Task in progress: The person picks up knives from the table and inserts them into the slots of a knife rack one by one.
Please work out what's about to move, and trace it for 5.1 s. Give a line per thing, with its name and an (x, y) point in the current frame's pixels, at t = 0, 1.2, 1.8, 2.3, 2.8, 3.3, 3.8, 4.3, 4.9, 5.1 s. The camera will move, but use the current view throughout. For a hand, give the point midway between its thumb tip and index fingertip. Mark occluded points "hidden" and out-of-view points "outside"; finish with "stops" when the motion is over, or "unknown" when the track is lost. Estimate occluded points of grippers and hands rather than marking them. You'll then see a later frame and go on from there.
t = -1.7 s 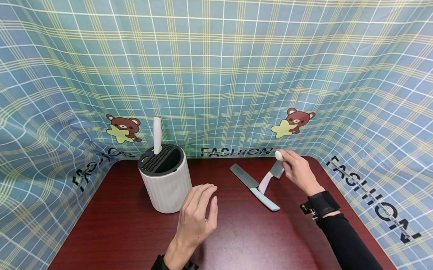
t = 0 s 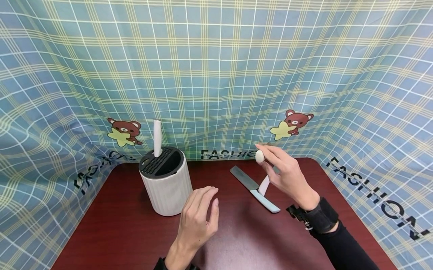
cream-handled knife: (260, 157) (239, 175) (231, 190) (224, 200) (220, 207) (221, 207) (222, 205) (221, 200) (201, 177) (194, 168)
left hand: (217, 196) (220, 193) (221, 194) (221, 199) (218, 204) (218, 208) (219, 206) (217, 198) (199, 176) (192, 167)
right hand: (258, 155) (236, 172) (230, 187) (222, 197) (218, 205) (218, 207) (219, 205) (223, 200) stops

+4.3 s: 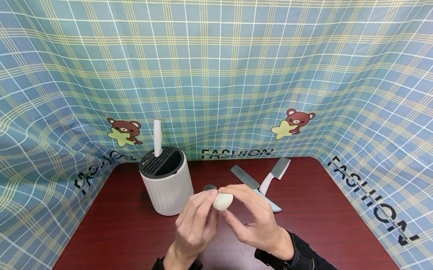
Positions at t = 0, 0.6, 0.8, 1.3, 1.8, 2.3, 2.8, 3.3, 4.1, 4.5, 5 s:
cream-handled knife: (221, 201) (201, 178) (194, 170) (162, 145) (143, 137) (139, 137) (134, 137) (134, 139) (136, 139) (139, 139) (142, 142)
left hand: (217, 200) (199, 177) (192, 168) (163, 145) (141, 137) (136, 135) (132, 135) (130, 136) (134, 138) (138, 137) (140, 140)
right hand: (223, 202) (225, 200) (225, 200) (228, 201) (231, 200) (234, 199) stops

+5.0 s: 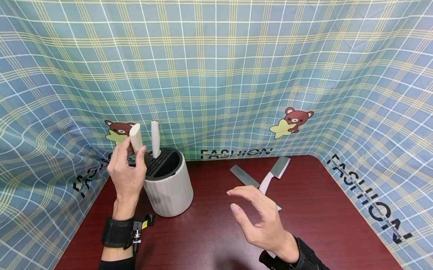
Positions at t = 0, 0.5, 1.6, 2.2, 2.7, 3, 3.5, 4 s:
cream-handled knife: (138, 143) (141, 146) (145, 150) stops
left hand: (137, 142) (141, 146) (145, 150) (145, 153) (167, 164) (190, 174) (211, 186) (221, 197)

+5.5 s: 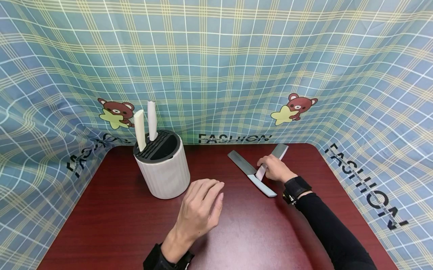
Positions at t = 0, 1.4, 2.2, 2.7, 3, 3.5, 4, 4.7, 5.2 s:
pink-handled cleaver: (269, 160) (269, 159) (269, 160) (271, 159) (261, 167) (260, 158) (267, 148) (277, 142) (280, 140)
right hand: (264, 167) (263, 172) (261, 172) (262, 171) (262, 167) (263, 157) (271, 148) (278, 142) (281, 141)

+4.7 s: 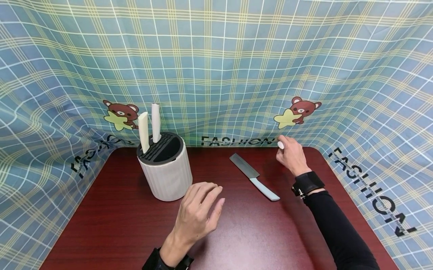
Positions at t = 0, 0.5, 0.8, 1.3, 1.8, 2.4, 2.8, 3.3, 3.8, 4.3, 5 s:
pink-handled cleaver: (281, 145) (283, 143) (286, 140) (288, 137) (286, 133) (281, 133) (276, 135) (267, 141) (260, 150) (257, 166) (242, 193)
right hand: (282, 145) (284, 144) (286, 141) (286, 139) (284, 134) (279, 133) (274, 134) (265, 140) (257, 150) (249, 164) (235, 192)

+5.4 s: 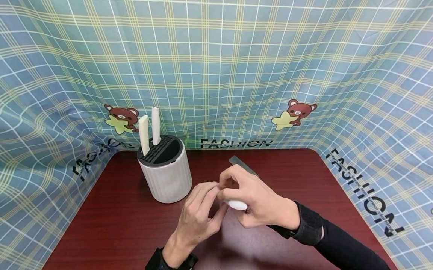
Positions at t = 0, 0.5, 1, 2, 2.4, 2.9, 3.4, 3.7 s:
pink-handled cleaver: (234, 204) (233, 205) (228, 196) (221, 181) (210, 160) (204, 144) (194, 134) (184, 126)
left hand: (226, 196) (226, 202) (227, 198) (219, 181) (212, 165) (206, 150) (197, 138) (186, 126)
right hand: (230, 203) (230, 204) (227, 195) (230, 181) (240, 178) (240, 185) (235, 195) (235, 195)

